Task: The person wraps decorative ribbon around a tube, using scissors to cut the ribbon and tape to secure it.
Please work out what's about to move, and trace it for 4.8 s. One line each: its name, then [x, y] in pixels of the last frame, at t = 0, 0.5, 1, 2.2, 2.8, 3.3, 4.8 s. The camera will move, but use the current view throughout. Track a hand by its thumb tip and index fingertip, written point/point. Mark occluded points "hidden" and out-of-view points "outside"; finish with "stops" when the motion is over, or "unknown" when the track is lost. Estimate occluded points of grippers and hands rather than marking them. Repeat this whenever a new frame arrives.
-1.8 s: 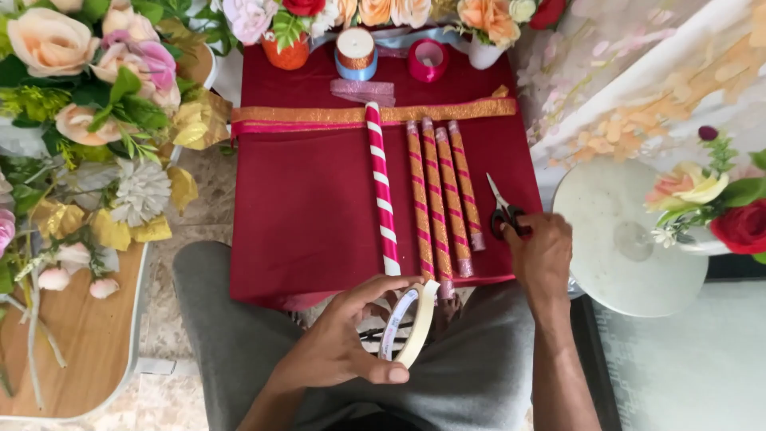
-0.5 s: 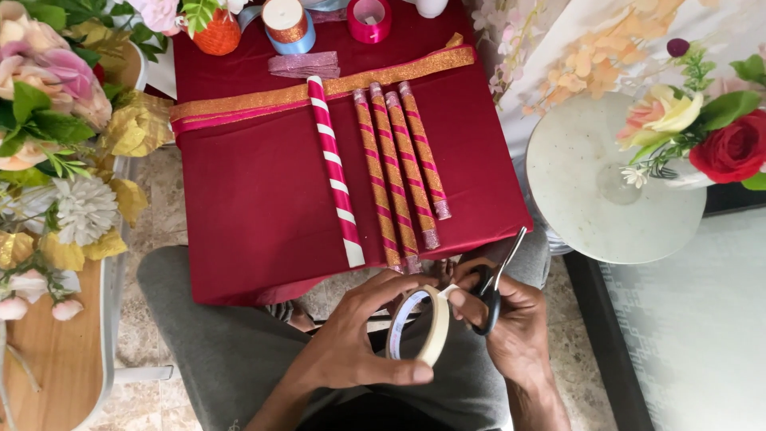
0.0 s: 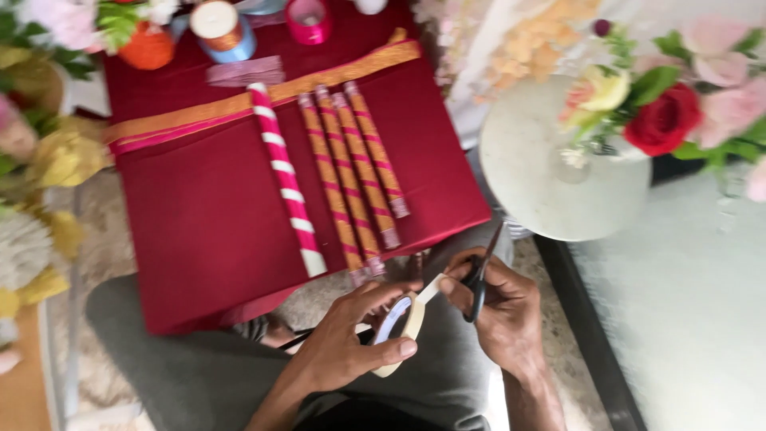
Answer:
roll of cream tape: [399, 333] [459, 339] [564, 308] [583, 292] [582, 294] [593, 296] [593, 291]
black-handled scissors: [482, 273] [567, 277] [637, 252] [632, 231] [626, 232] [622, 228] [649, 263]
left hand: [414, 343]/[421, 287] [497, 326]/[490, 288] [607, 277]/[601, 288] [615, 244]/[618, 253] [615, 243]/[617, 253] [615, 236]/[624, 253] [616, 237]/[626, 259]
right hand: [441, 284]/[449, 283] [529, 283]/[533, 289] [610, 257]/[608, 260] [604, 239]/[609, 244] [604, 241]/[609, 250] [605, 237]/[610, 243] [647, 277]/[683, 276]

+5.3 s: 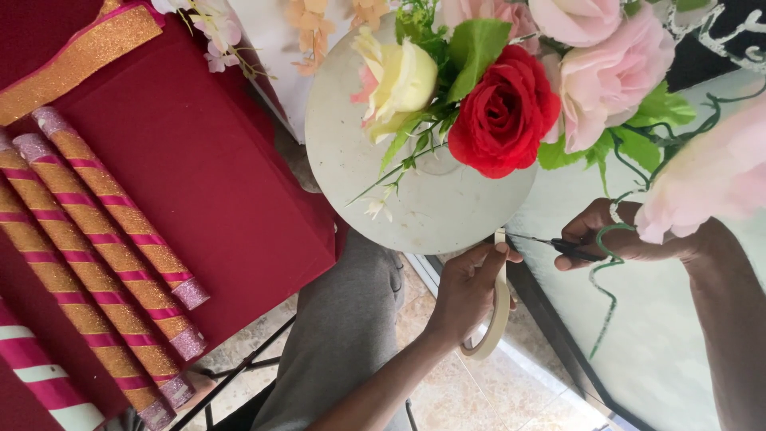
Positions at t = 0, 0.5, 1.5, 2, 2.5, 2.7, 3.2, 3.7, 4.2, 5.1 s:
roll of cream tape: [487, 317] [484, 321] [481, 316] [475, 330] [475, 318] stops
black-handled scissors: [555, 243] [556, 245] [555, 244] [558, 250] [531, 207] [513, 210] [507, 208] [503, 207] [533, 230] [550, 256]
right hand: [554, 263]/[595, 253] [592, 227]/[599, 255] [554, 265]/[600, 248] [564, 269]/[602, 255] [528, 236]/[555, 232] [517, 232]/[544, 236] [513, 227]/[550, 230] [510, 229]/[544, 231] [532, 255]/[566, 255] [548, 280]/[596, 261]

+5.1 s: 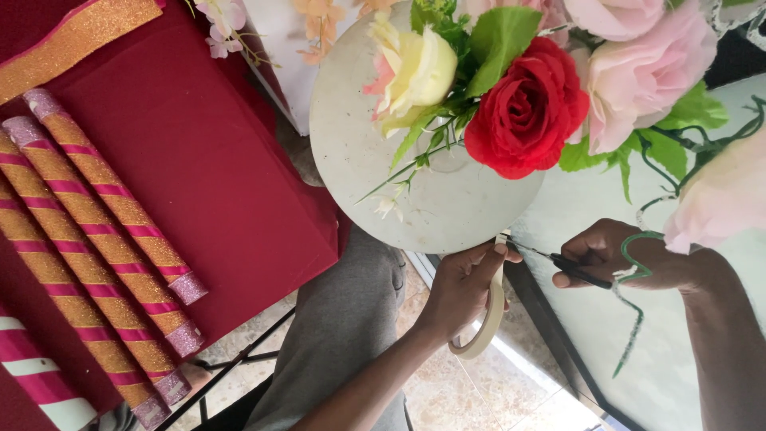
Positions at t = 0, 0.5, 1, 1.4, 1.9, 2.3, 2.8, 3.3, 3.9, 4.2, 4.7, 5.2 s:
black-handled scissors: [555, 259] [556, 257] [571, 258] [540, 220] [509, 215] [502, 213] [499, 215] [513, 218] [551, 269] [548, 264] stops
right hand: [553, 283]/[602, 265] [552, 280]/[601, 267] [579, 276]/[616, 276] [535, 248]/[581, 250] [517, 237]/[550, 241] [511, 235]/[553, 236] [510, 233]/[540, 232] [516, 241]/[550, 245] [549, 295]/[603, 269] [543, 290]/[598, 267] stops

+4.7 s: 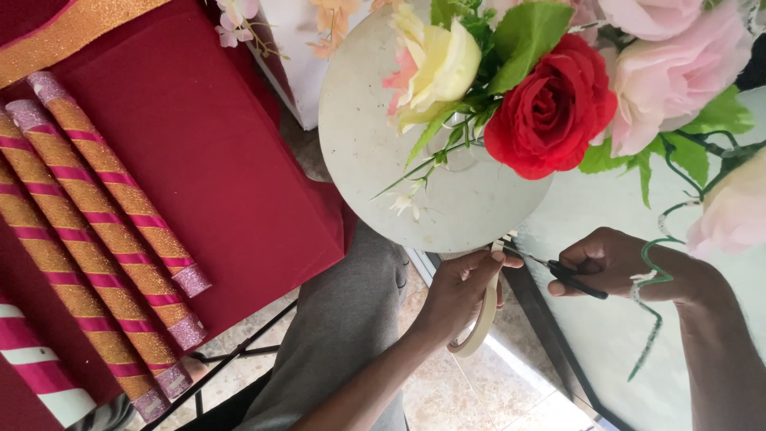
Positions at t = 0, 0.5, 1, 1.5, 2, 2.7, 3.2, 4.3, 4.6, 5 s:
roll of cream tape: [476, 318] [476, 318] [468, 322] [464, 318] [466, 316] [468, 317] [466, 318] [465, 319] [457, 327] [456, 318]
black-handled scissors: [551, 266] [552, 265] [561, 268] [529, 222] [502, 216] [508, 218] [556, 278] [544, 269] [561, 272] [538, 230]
left hand: [502, 253]/[523, 266] [501, 253]/[521, 268] [498, 255]/[519, 271] [493, 251]/[514, 266] [493, 251]/[513, 267] [491, 253]/[514, 266] [492, 253]/[515, 266] [492, 256]/[514, 270] [491, 265]/[512, 284] [487, 253]/[509, 270]
right hand: [546, 292]/[601, 267] [547, 290]/[602, 267] [558, 295]/[609, 281] [529, 248]/[568, 254] [505, 243]/[548, 243] [513, 242]/[547, 245] [553, 305]/[605, 290] [540, 292]/[594, 276] [558, 299]/[601, 290] [530, 259]/[580, 259]

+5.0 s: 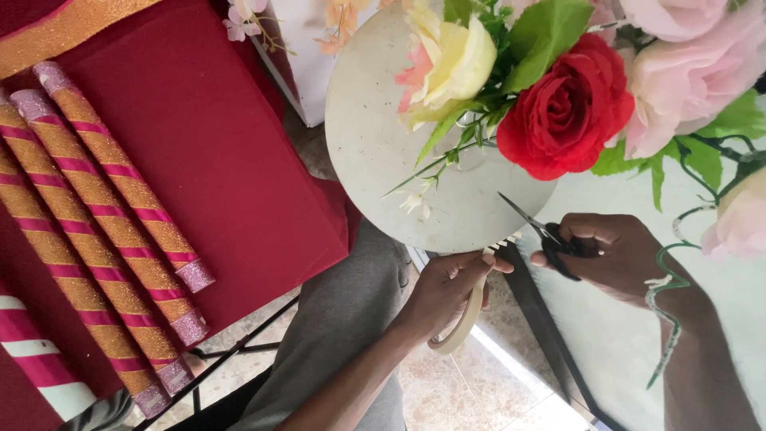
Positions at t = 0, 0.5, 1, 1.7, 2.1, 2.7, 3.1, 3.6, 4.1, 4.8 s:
black-handled scissors: [543, 232] [501, 221] [493, 220] [552, 289] [541, 278] [542, 276] [553, 267] [520, 232] [492, 223] [518, 235]
right hand: [535, 261]/[585, 262] [507, 247]/[551, 251] [500, 243]/[539, 245] [545, 315]/[600, 307] [536, 301]/[591, 287] [537, 299]/[593, 283] [548, 295]/[592, 290] [514, 256]/[562, 261] [489, 249]/[540, 252] [507, 260]/[554, 266]

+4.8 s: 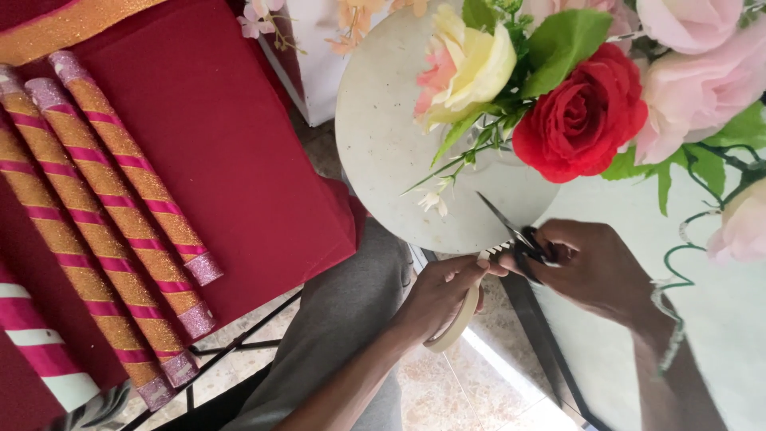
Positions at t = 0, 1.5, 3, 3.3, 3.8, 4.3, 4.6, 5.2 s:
black-handled scissors: [519, 237] [537, 293] [488, 227] [488, 224] [533, 285] [528, 291] [526, 288] [524, 285]
left hand: [486, 260]/[506, 272] [485, 274]/[504, 290] [476, 256]/[498, 271] [475, 261]/[495, 279] stops
right hand: [507, 262]/[554, 268] [531, 314]/[587, 298] [486, 252]/[529, 254] [492, 249]/[530, 250] [519, 305]/[568, 305] [517, 312]/[573, 300] [517, 309]/[570, 295] [515, 308]/[571, 294]

